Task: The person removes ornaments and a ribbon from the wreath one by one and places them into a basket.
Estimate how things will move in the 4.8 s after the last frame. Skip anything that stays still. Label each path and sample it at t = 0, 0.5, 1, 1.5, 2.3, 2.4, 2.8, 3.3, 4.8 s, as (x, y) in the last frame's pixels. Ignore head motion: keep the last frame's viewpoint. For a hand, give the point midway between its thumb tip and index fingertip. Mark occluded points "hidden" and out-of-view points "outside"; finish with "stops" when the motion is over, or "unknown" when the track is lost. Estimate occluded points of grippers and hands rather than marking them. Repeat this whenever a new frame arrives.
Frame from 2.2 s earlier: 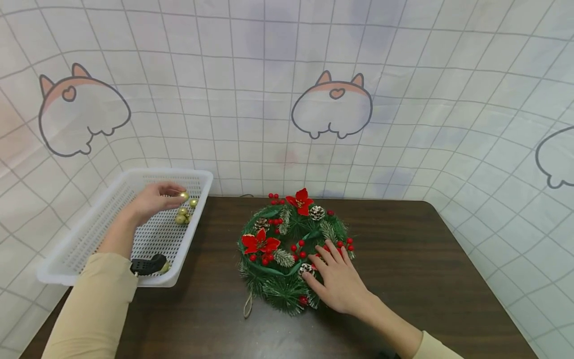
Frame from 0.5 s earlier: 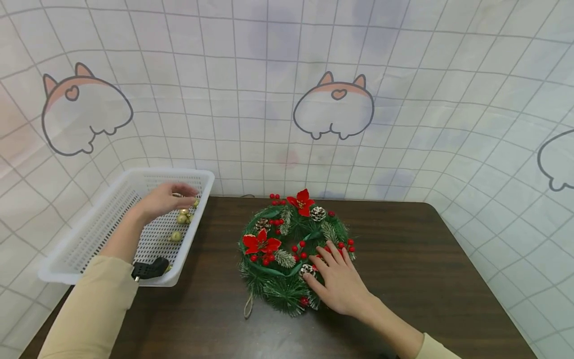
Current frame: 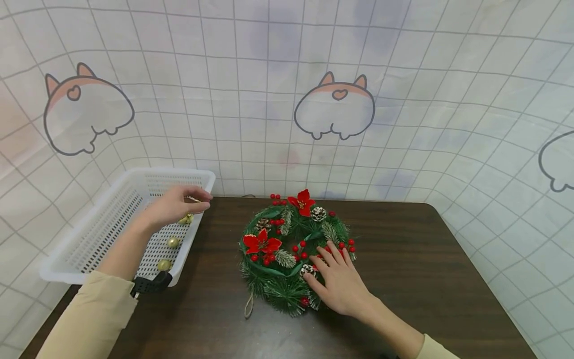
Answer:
green ribbon: (257, 267) (257, 267) (257, 267) (257, 267) (257, 267) (257, 267) (258, 266) (257, 266) (238, 244)
left hand: (214, 202) (227, 214) (239, 227) (242, 242) (241, 248) (242, 248) (246, 247) (245, 244) (228, 222)

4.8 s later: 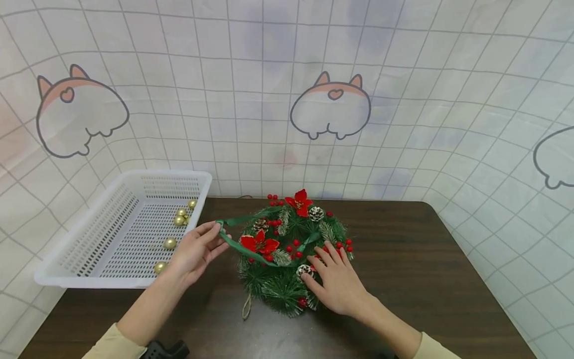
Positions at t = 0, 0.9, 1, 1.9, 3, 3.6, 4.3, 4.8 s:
green ribbon: (235, 245) (214, 224) (209, 220) (166, 187) (126, 138) (116, 124) (142, 152) (167, 173)
left hand: (225, 223) (199, 201) (194, 198) (147, 160) (106, 107) (93, 88) (130, 122) (161, 152)

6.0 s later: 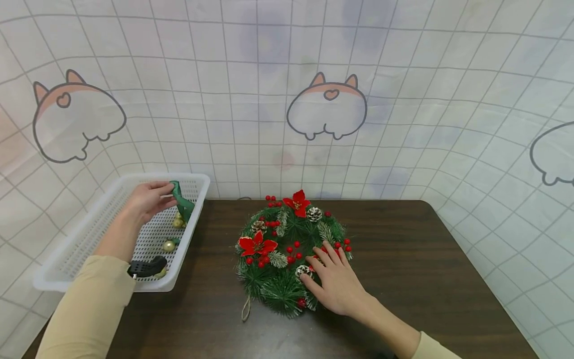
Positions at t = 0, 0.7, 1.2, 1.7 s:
green ribbon: (183, 202) (181, 208) (186, 218) (186, 218)
left hand: (179, 185) (179, 204) (184, 212) unknown

